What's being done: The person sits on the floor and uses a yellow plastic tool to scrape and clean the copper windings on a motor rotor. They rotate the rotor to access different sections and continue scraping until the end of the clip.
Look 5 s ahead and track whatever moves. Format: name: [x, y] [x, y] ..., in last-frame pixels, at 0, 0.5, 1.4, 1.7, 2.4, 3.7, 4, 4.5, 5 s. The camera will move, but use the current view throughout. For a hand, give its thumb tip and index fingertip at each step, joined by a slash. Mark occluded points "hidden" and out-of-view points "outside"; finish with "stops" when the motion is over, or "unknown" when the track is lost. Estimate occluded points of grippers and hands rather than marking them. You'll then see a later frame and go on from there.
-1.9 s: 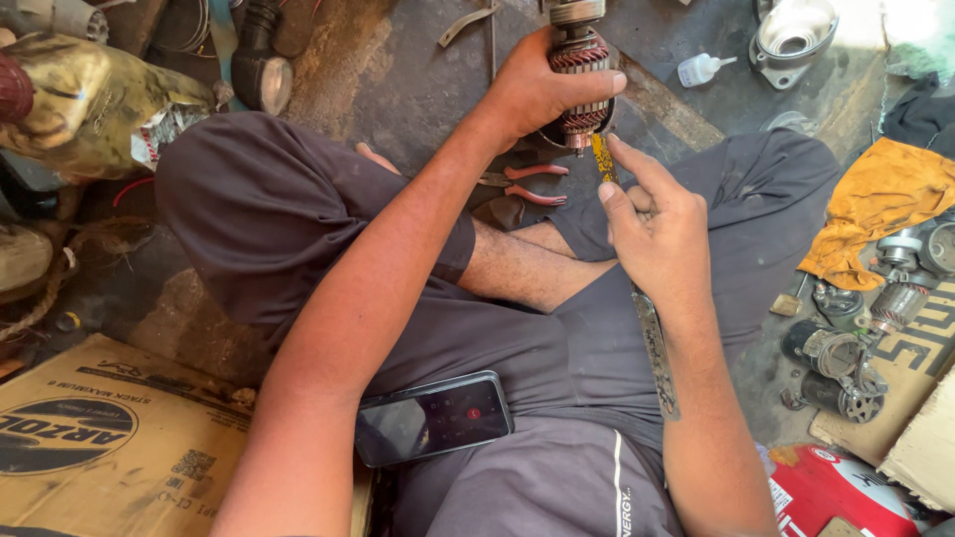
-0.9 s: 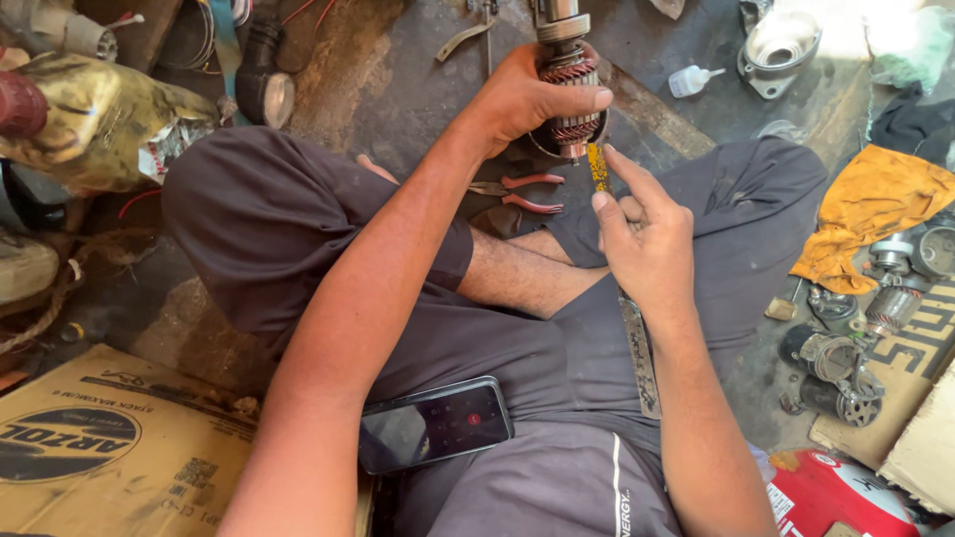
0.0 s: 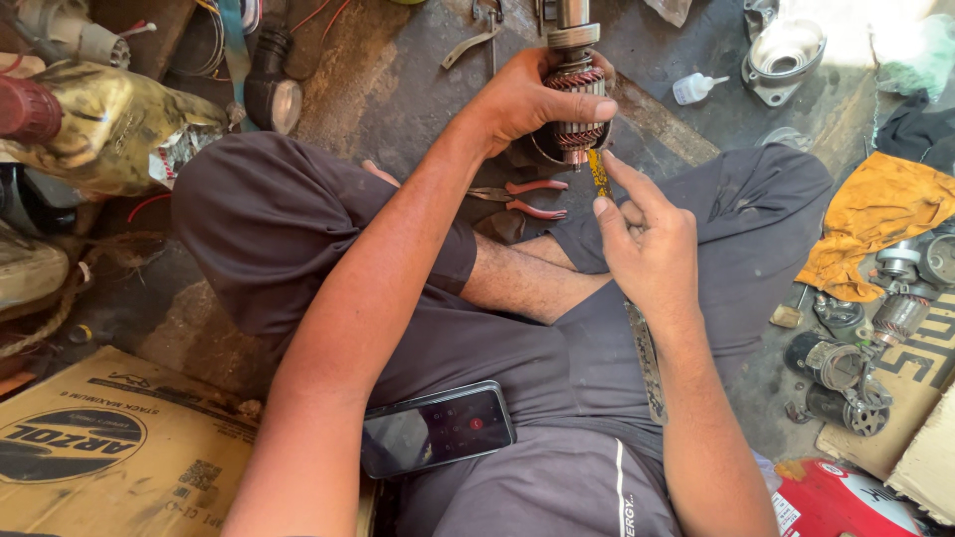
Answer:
yellow-tipped scraper blade: [631, 306] [632, 306] [644, 307] [641, 308] [640, 312] [631, 309] [632, 316] [639, 353] [629, 315]
left hand: [607, 114]/[602, 73] [610, 109]/[593, 82] [614, 111]/[600, 80] [613, 113]/[601, 85] [613, 111]/[592, 98] [610, 113]/[597, 84] [609, 111]/[596, 84] [611, 109]/[601, 76] [612, 114]/[601, 79]
right hand: [601, 204]/[611, 151] [603, 203]/[606, 156] [611, 206]/[616, 154] [607, 207]/[612, 155] [607, 210]/[606, 159] [597, 209]/[606, 155] [598, 208]/[602, 153] [597, 246]/[599, 198] [600, 211]/[611, 157]

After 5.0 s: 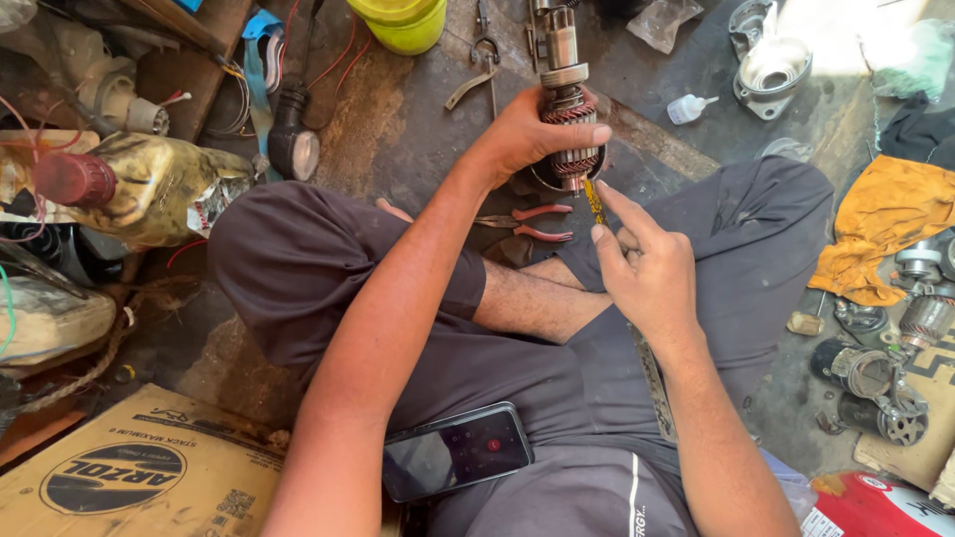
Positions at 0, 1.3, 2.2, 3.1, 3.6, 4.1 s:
yellow-tipped scraper blade: [634, 328] [643, 333] [627, 321] [661, 327] [637, 318] [630, 316]
left hand: [603, 137]/[592, 104] [599, 149]/[586, 124] [591, 131]/[580, 102] [589, 137]/[580, 112] [589, 138]/[587, 105] [587, 132]/[578, 103]
right hand: [599, 230]/[605, 178] [604, 232]/[600, 192] [595, 220]/[601, 169] [631, 231]/[637, 182] [600, 222]/[602, 173] [600, 221]/[597, 177]

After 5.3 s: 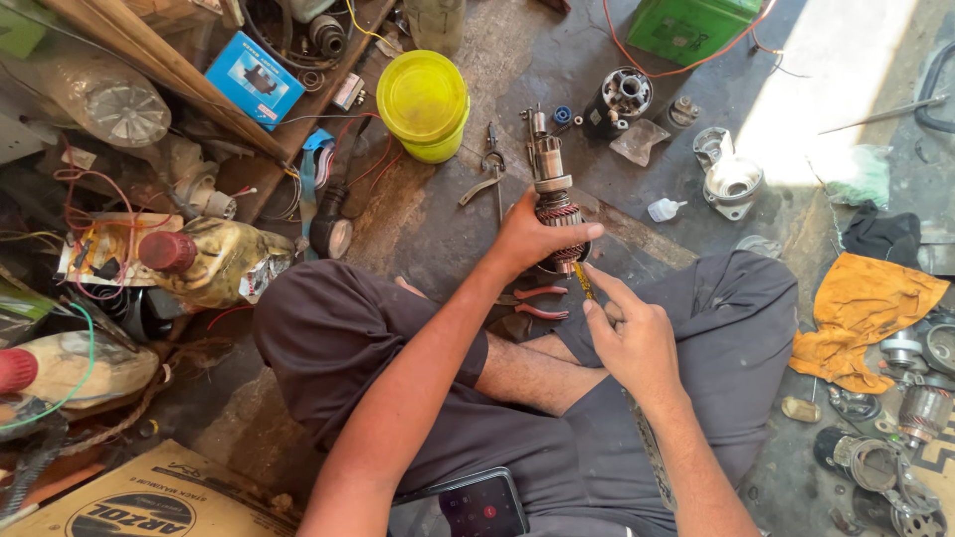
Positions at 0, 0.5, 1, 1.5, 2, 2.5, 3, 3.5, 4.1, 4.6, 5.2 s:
yellow-tipped scraper blade: [630, 398] [632, 393] [629, 393] [634, 392] [648, 412] [648, 437] [682, 377] [671, 369] [699, 387] [666, 367] [663, 368]
right hand: [590, 305]/[589, 264] [593, 302]/[593, 261] [588, 304]/[587, 263] [595, 304]/[593, 265] [598, 319]/[584, 271] [628, 370]/[633, 330] [601, 285]/[605, 269] [591, 278]/[596, 261] [620, 295]/[624, 279] [594, 276]/[599, 259] [590, 278]/[593, 260]

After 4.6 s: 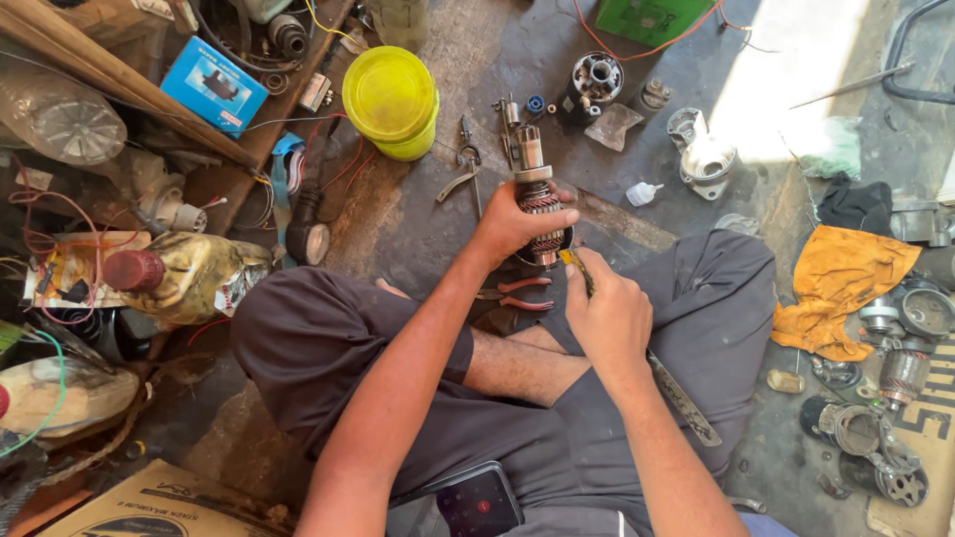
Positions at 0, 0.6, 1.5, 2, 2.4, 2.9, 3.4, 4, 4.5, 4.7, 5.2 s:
yellow-tipped scraper blade: [649, 357] [646, 358] [648, 364] [650, 373] [673, 265] [619, 397] [611, 385] [611, 389] [620, 419] [614, 397] [606, 386]
left hand: [574, 219]/[563, 196] [569, 212]/[551, 201] [568, 214]/[548, 199] [568, 214]/[547, 199] [564, 208]/[542, 191] [569, 210]/[553, 202] [570, 212]/[551, 201] [568, 210]/[551, 201] [568, 215]/[551, 209] stops
right hand: [573, 269]/[577, 251] [569, 271]/[572, 252] [567, 275]/[572, 256] [570, 279]/[574, 265] [657, 258]/[667, 245] [572, 272]/[581, 269] [568, 274]/[577, 274] [563, 272]/[572, 276] [579, 316]/[583, 316] [577, 291]/[578, 295] [563, 276]/[569, 276]

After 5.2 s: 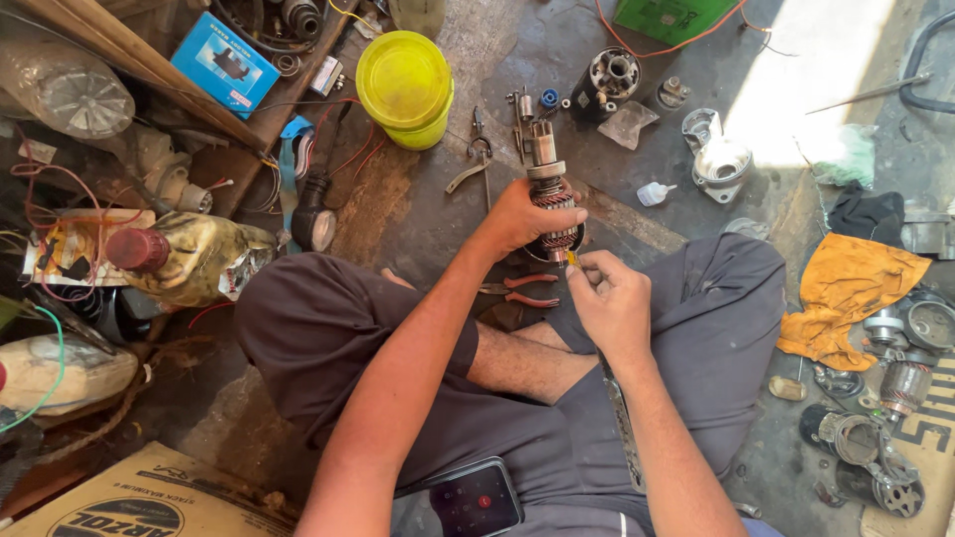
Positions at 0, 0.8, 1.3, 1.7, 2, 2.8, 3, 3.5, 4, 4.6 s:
yellow-tipped scraper blade: [609, 379] [617, 385] [613, 387] [612, 384] [614, 382] [623, 390] [607, 420] [624, 381] [615, 376] [613, 374]
left hand: [579, 218]/[569, 199] [574, 218]/[569, 195] [553, 172]/[501, 143] [595, 205]/[578, 201] [591, 210]/[576, 201] [593, 208]/[586, 199] [599, 205]/[591, 195] [593, 236]/[568, 212] [579, 243]/[577, 210] [580, 239]/[576, 209]
right hand: [571, 267]/[577, 268] [583, 272]/[587, 271] [573, 270]/[580, 269] [577, 270]/[584, 269] [575, 268]/[582, 268] [582, 276]/[590, 273] [582, 316]/[587, 312] [598, 292]/[605, 277] [581, 278]/[585, 268] [577, 275]/[582, 266]

